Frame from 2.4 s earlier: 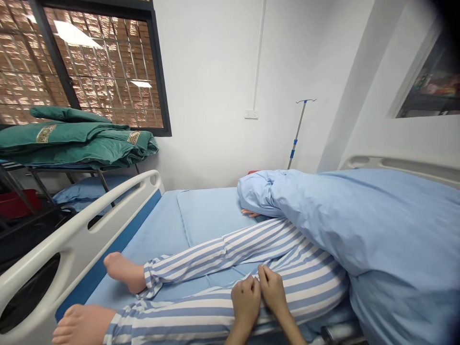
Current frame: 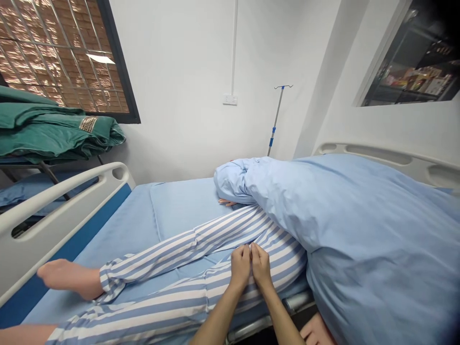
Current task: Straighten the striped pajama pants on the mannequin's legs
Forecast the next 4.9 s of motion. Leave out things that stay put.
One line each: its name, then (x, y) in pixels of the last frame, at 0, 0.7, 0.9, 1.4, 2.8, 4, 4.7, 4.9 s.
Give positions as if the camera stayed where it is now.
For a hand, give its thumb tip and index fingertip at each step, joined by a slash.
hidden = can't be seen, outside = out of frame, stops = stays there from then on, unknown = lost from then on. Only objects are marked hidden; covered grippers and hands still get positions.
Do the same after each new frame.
blue and white striped pajama pants: (226, 259) (232, 256) (232, 257) (229, 254) (227, 258) (210, 266) (213, 262) (214, 263)
left hand: (249, 247)/(251, 260) (252, 253)/(255, 267) (262, 244)/(264, 258) (263, 245)/(267, 256) (258, 255)/(262, 268) (106, 319)/(117, 315) (111, 315)/(113, 320) (110, 315)/(114, 320)
right hand: (253, 246)/(250, 256) (262, 241)/(262, 252) (267, 241)/(264, 249) (271, 233)/(272, 244) (275, 230)/(272, 237) (157, 311)/(168, 289) outside/(120, 317) outside/(120, 316)

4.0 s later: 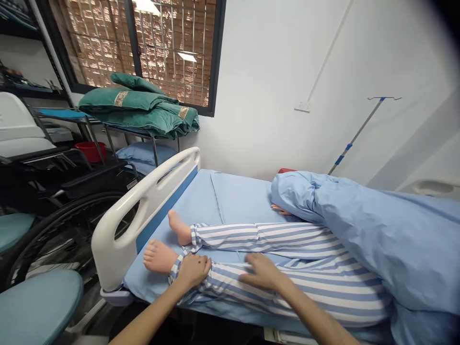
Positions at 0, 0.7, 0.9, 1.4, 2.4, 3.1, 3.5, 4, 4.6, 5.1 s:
left hand: (206, 262)/(207, 263) (206, 260)/(203, 265) (206, 260)/(203, 265) (206, 260)/(203, 264) (206, 258)/(206, 260) (191, 266)/(196, 260) (196, 267)/(200, 262) (197, 267)/(199, 262) (197, 266)/(199, 263) (169, 259)/(170, 249)
right hand: (245, 276)/(247, 263) (204, 284)/(209, 265) (205, 281)/(209, 265) (206, 278)/(209, 264) (205, 280)/(209, 262) (200, 285)/(209, 264) stops

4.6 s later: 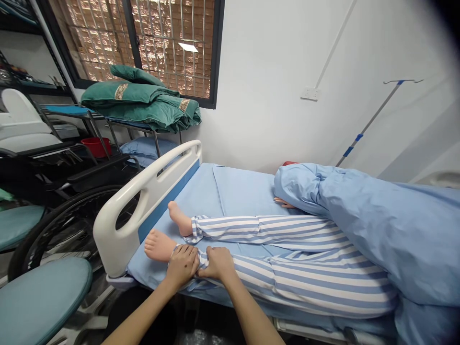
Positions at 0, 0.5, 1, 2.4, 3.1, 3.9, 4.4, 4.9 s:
blue and white striped pajama pants: (289, 255) (288, 256) (291, 260) (290, 256) (297, 260) (285, 256) stops
left hand: (197, 256)/(199, 253) (168, 249)/(170, 239) (152, 240)/(147, 237) (153, 243)/(157, 230) (199, 249)/(204, 234) (201, 241)/(201, 231) (192, 232)/(189, 232) (196, 250)/(199, 250)
right hand: (200, 273)/(209, 255) (198, 275)/(210, 256) (198, 276)/(209, 257) (198, 275)/(209, 258) (234, 254)/(236, 250) (212, 249)/(214, 251) stops

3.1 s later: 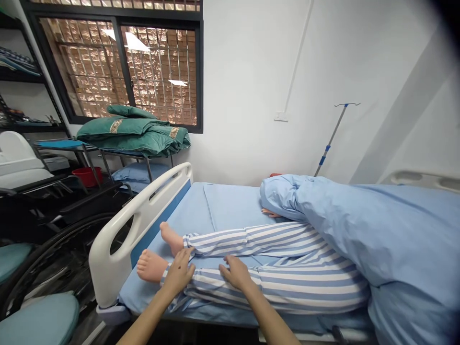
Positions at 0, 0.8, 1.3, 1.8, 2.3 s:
left hand: (190, 263)/(194, 249) (192, 257)/(192, 247) (184, 249)/(181, 249) (188, 265)/(190, 266) (190, 268)/(192, 267)
right hand: (222, 264)/(224, 261) (203, 262)/(205, 265) stops

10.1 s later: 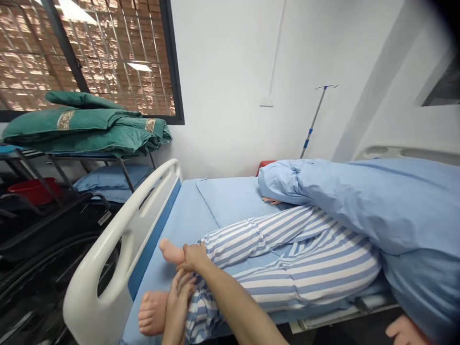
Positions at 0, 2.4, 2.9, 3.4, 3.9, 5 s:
blue and white striped pajama pants: (287, 257) (411, 283) (291, 261) (317, 262) hidden (296, 257)
mannequin leg with bare foot: (154, 312) (220, 158) (163, 307) (163, 268) hidden (168, 270)
right hand: (175, 269)/(185, 252) (237, 212)/(245, 178) (194, 315)/(195, 289) (195, 291)/(198, 264) unknown

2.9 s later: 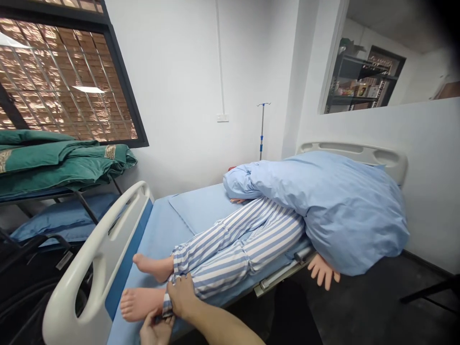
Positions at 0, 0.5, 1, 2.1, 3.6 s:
blue and white striped pajama pants: (244, 240) (249, 231) (258, 205) (245, 235) (250, 233)
mannequin leg with bare foot: (142, 303) (136, 263) (216, 118) (143, 272) (150, 283)
left hand: (159, 308)/(157, 306) (141, 292)/(145, 285) (200, 172)/(202, 151) (153, 284)/(155, 283) (206, 240)/(204, 231)
right hand: (172, 304)/(171, 284) (166, 276)/(167, 257) unknown

